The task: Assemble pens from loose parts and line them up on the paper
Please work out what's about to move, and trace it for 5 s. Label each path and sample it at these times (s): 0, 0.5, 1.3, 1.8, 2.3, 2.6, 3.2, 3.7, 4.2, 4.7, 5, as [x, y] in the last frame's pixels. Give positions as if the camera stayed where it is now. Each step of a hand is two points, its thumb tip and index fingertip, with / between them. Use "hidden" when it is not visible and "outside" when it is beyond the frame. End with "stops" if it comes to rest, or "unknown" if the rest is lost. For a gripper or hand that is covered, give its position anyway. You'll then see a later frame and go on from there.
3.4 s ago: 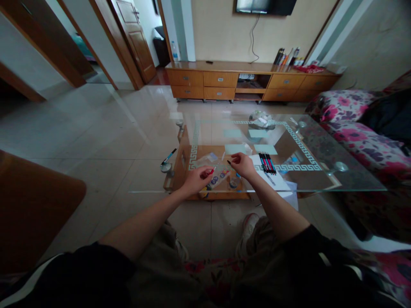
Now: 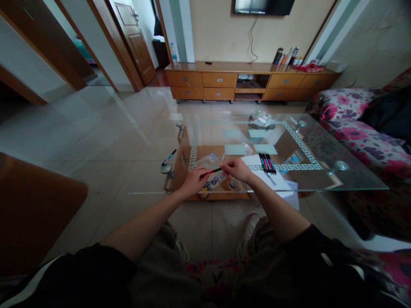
red pen: [207, 174] [208, 174] [209, 173] [209, 174] [213, 170] [213, 165] [214, 168] [235, 159] [259, 160] stops
black pen grip tip: [216, 170] [217, 171] [218, 171] [217, 172] [221, 164] [216, 153] [215, 157] [233, 149] [257, 155] [257, 154] hidden
left hand: [210, 175]/[215, 171] [211, 175]/[215, 172] [211, 175]/[215, 173] [211, 175]/[214, 174] [212, 178]/[217, 171] [215, 175]/[218, 171] [219, 186]/[219, 171] [216, 181]/[215, 170] [214, 178]/[215, 174] [198, 166]/[199, 165] [171, 163]/[166, 159]
right hand: [220, 165]/[224, 174] [221, 165]/[226, 176] [218, 169]/[223, 174] [218, 168]/[227, 180] [223, 157]/[224, 167] [215, 169]/[216, 169] [216, 172]/[215, 174] [238, 164]/[239, 165] [260, 165]/[266, 163] [258, 161]/[263, 162] [245, 160]/[249, 163]

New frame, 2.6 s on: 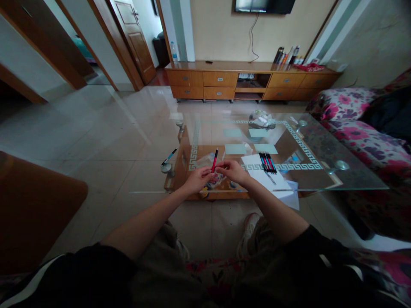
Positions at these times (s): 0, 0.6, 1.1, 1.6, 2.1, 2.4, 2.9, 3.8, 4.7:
red pen: [214, 165] [215, 168] [236, 159] [259, 160] stops
black pen grip tip: [216, 153] [215, 156] [233, 149] [258, 155] [257, 154] hidden hidden hidden hidden
blue pen: [170, 157] [170, 157] [170, 157] [170, 157] [170, 157] [170, 158] [196, 159] [214, 170] [214, 170]
left hand: [216, 175]/[218, 170] [219, 186]/[219, 171] [216, 181]/[215, 170] [214, 178]/[215, 174] [198, 165]/[199, 164] [171, 162]/[167, 158] [187, 164]/[189, 164] [208, 174]/[210, 168] [208, 173]/[211, 169]
right hand: [216, 168]/[216, 169] [216, 172]/[216, 174] [238, 164]/[239, 165] [260, 164]/[266, 162] [258, 161]/[263, 162] [245, 160]/[249, 163] [234, 163]/[232, 166] [225, 165]/[226, 170] [224, 162]/[226, 174]

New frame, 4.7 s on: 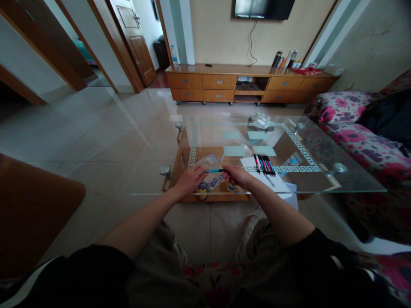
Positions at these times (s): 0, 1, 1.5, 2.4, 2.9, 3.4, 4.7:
blue pen: [213, 171] [210, 174] [210, 173] [209, 174] [206, 173] [205, 174] [203, 176]
right hand: [223, 164]/[224, 176] [218, 168]/[220, 180] [216, 169]/[219, 181] [217, 174]/[220, 179] [221, 169]/[222, 168] [225, 164]/[225, 163] [224, 162]/[225, 163]

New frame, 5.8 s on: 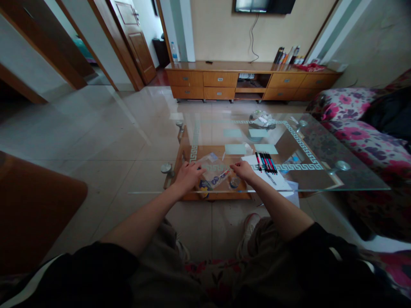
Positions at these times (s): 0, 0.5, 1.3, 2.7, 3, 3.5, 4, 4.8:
left hand: [200, 173]/[207, 172] [198, 170]/[205, 169] [203, 174]/[203, 167] [207, 178]/[206, 166] [207, 178]/[206, 165] [210, 175]/[211, 175] [206, 172]/[207, 172] [205, 171]/[203, 165]
right hand: [231, 166]/[233, 172] [230, 168]/[232, 175] [228, 168]/[231, 174] [226, 176]/[230, 174] [228, 175]/[230, 174] [223, 180]/[223, 178] [227, 172]/[231, 172] [230, 170]/[231, 171]

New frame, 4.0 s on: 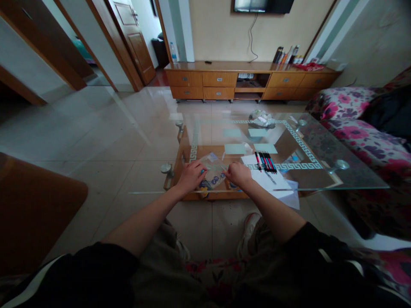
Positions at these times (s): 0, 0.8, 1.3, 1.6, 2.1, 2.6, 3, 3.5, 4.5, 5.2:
blue pen: [202, 171] [201, 169] [200, 170] [200, 165] [199, 163] [206, 168] [209, 171] [209, 171] [211, 172] [207, 168]
left hand: [206, 172]/[207, 171] [205, 171]/[202, 165] [201, 172]/[202, 168] [199, 169]/[201, 164] [203, 165]/[200, 164] [209, 169]/[206, 165] [211, 174]/[211, 169] [211, 175]/[212, 169] [213, 177]/[214, 170] [210, 170]/[205, 163]
right hand: [227, 172]/[231, 172] [229, 169]/[231, 170] [222, 168]/[222, 168] [212, 172]/[206, 167] [218, 175]/[213, 176] [218, 164]/[216, 166] [219, 162]/[218, 165] [218, 166]/[216, 163] [218, 167]/[216, 167] [236, 158]/[233, 156]

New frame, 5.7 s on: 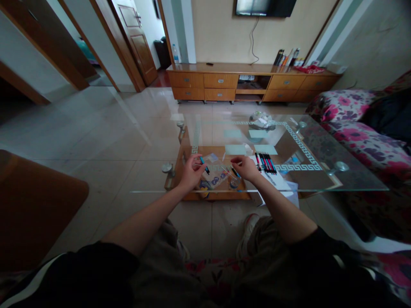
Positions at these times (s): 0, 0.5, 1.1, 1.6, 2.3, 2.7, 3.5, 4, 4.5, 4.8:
blue pen: [204, 164] [204, 164] [208, 169] [210, 171] [212, 174] [214, 180] stops
left hand: [206, 165]/[202, 157] [206, 164]/[201, 157] [210, 168]/[208, 163] [211, 170]/[210, 165] [214, 174]/[213, 169] [218, 180]/[217, 175] stops
right hand: [234, 164]/[231, 162] [232, 173]/[230, 172] [233, 170]/[227, 165] [229, 172]/[231, 173] [226, 178]/[229, 176] [222, 164]/[224, 158] [222, 165]/[221, 164] [219, 170]/[218, 169] [220, 165]/[221, 166] [219, 167]/[219, 169]

